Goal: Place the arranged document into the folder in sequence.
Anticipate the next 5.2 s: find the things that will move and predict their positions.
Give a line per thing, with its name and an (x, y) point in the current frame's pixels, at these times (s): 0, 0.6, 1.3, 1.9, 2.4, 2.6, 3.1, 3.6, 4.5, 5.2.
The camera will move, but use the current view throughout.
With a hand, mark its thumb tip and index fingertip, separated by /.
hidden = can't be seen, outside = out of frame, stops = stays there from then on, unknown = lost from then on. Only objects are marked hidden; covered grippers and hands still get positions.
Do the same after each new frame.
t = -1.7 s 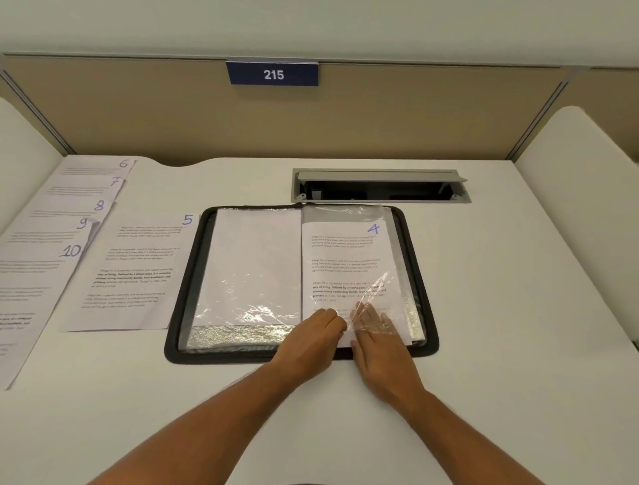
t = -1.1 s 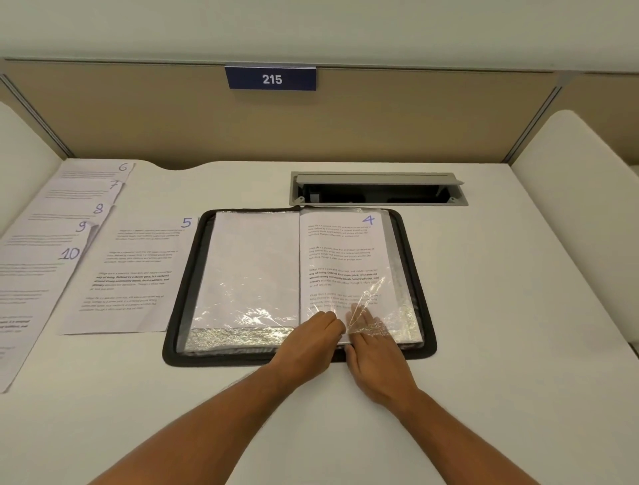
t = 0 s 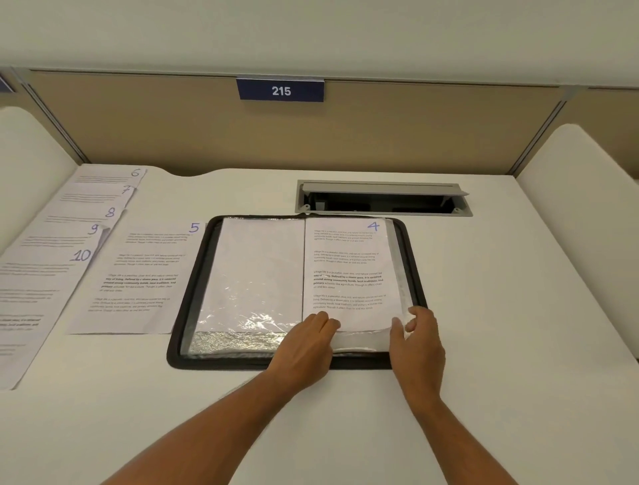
printed sheet numbered 4: (349, 272) (349, 272) (250, 254) (253, 271) stops
printed sheet numbered 5: (143, 274) (143, 274) (143, 274) (143, 274) (143, 274) (148, 276) (148, 278) (128, 279) (226, 299) (371, 377)
left hand: (320, 346)/(335, 330) (329, 347)/(334, 337) (204, 260)/(228, 272) (174, 279)/(177, 278) (133, 236)/(131, 224) (133, 230)/(131, 215) (132, 229)/(138, 219) (123, 213)/(127, 210) (211, 209)/(222, 207) (300, 308)/(312, 305)
right hand: (396, 320)/(411, 311) (404, 300)/(400, 304) (214, 309)/(212, 303) (189, 297)/(191, 301) (192, 237)/(198, 225) (197, 228)/(203, 216) (203, 226)/(201, 221) (196, 231)/(188, 231) (282, 275)/(280, 268) (410, 321)/(400, 321)

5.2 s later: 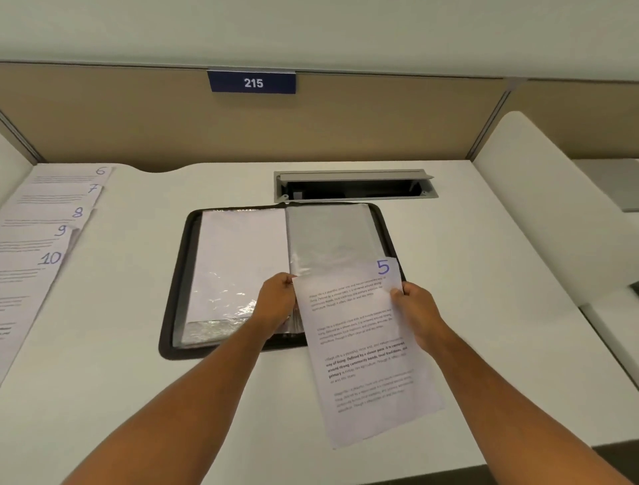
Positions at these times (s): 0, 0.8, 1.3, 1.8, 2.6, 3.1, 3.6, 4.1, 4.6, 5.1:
printed sheet numbered 5: (362, 345) (383, 410) (374, 394) (373, 382) (367, 385) (356, 374) (360, 377) (351, 377) (353, 373) (349, 363)
left hand: (290, 290)/(301, 286) (327, 303)/(329, 307) (331, 305)/(329, 311) (304, 320)/(318, 309) (305, 314)/(314, 310) (310, 313)/(313, 310) (318, 326)/(321, 319) (320, 331)/(324, 319) (324, 331)/(328, 318) (326, 324)/(329, 316)
right hand: (393, 291)/(384, 292) (379, 340)/(386, 339) (382, 315)/(395, 313) (395, 310)/(395, 308) (323, 346)/(321, 320) (315, 327)/(324, 299) (323, 338)/(332, 304) (322, 337)/(338, 301) (331, 331)/(346, 297) (340, 314)/(362, 291)

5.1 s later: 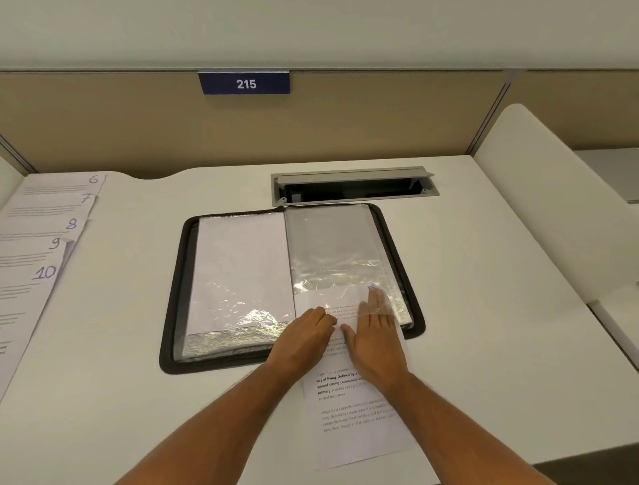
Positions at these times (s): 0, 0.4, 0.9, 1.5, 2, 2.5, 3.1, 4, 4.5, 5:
printed sheet numbered 5: (354, 372) (357, 371) (355, 368) (358, 370) (351, 344) (352, 333) (348, 307) (338, 275) (341, 264) (337, 260)
right hand: (344, 321)/(365, 296) (336, 320)/(360, 301) (341, 310)/(365, 279) (346, 341)/(345, 313) (335, 334)/(334, 302) (349, 340)/(349, 322) (342, 334)/(342, 302) (347, 334)/(344, 306) (353, 319)/(359, 296) (344, 331)/(340, 306)

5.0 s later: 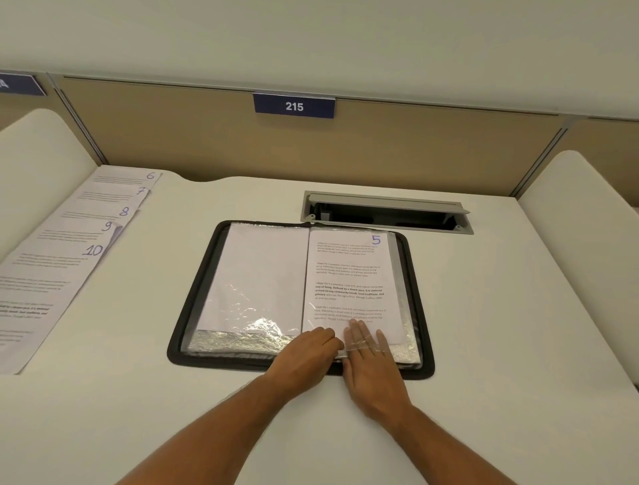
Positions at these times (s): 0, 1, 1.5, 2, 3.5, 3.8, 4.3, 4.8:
printed sheet numbered 5: (351, 283) (354, 281) (353, 282) (316, 244) (269, 282) (263, 269) stops
left hand: (327, 360)/(336, 352) (328, 356)/(337, 347) (330, 353)/(328, 356) (276, 273)/(288, 289) (171, 283)/(163, 290) (125, 250)/(125, 248) (107, 190)/(104, 180) (108, 176)/(106, 165)
right hand: (347, 357)/(347, 331) (396, 341)/(406, 326) (407, 328)/(397, 335) (292, 289)/(301, 276) (202, 294)/(206, 288) (171, 249)/(180, 239) (143, 198)/(154, 192) (153, 180)/(162, 171)

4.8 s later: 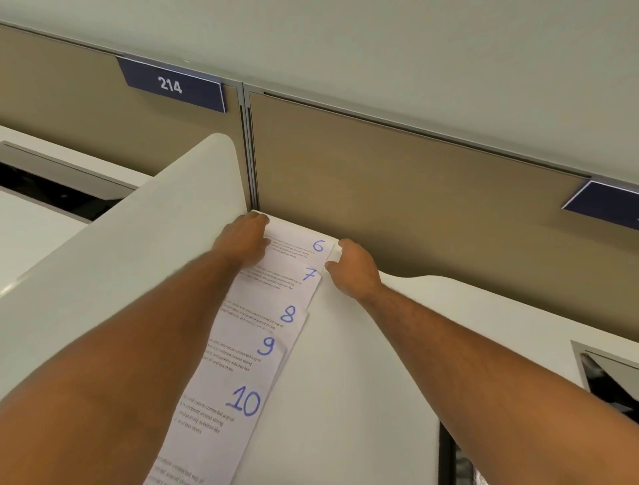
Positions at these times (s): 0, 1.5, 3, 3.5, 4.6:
printed sheet numbered 6: (292, 243) (336, 225) outside hidden hidden
black folder with clear sleeves: (457, 460) (457, 460) (457, 460) (457, 460) (472, 461)
left hand: (266, 237)/(265, 218) (277, 153)/(276, 151) outside outside outside
right hand: (331, 261)/(341, 246) (407, 182)/(404, 179) outside outside outside

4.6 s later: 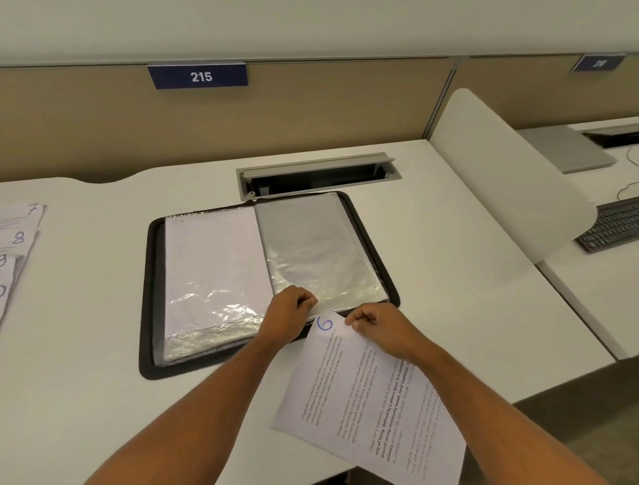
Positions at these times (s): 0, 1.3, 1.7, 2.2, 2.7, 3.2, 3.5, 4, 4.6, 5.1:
printed sheet numbered 6: (371, 398) (360, 374) (356, 369) (336, 365) (353, 360) (341, 346) (341, 339) (336, 326) (321, 289) (320, 280)
left hand: (311, 298)/(311, 306) (296, 313)/(303, 309) (303, 309)/(304, 306) (299, 311)/(300, 306) (315, 320)/(315, 305) (311, 325)/(317, 309) (311, 326)/(315, 309) (312, 325)/(314, 311) (305, 325)/(313, 314) (305, 326)/(314, 310)
right hand: (353, 321)/(346, 321) (366, 319)/(360, 313) (318, 333)/(316, 300) (304, 315)/(311, 285) (321, 332)/(322, 303) (316, 321)/(317, 286) (320, 318)/(321, 287) (326, 330)/(323, 300) (311, 301)/(311, 273) (308, 287)/(312, 254)

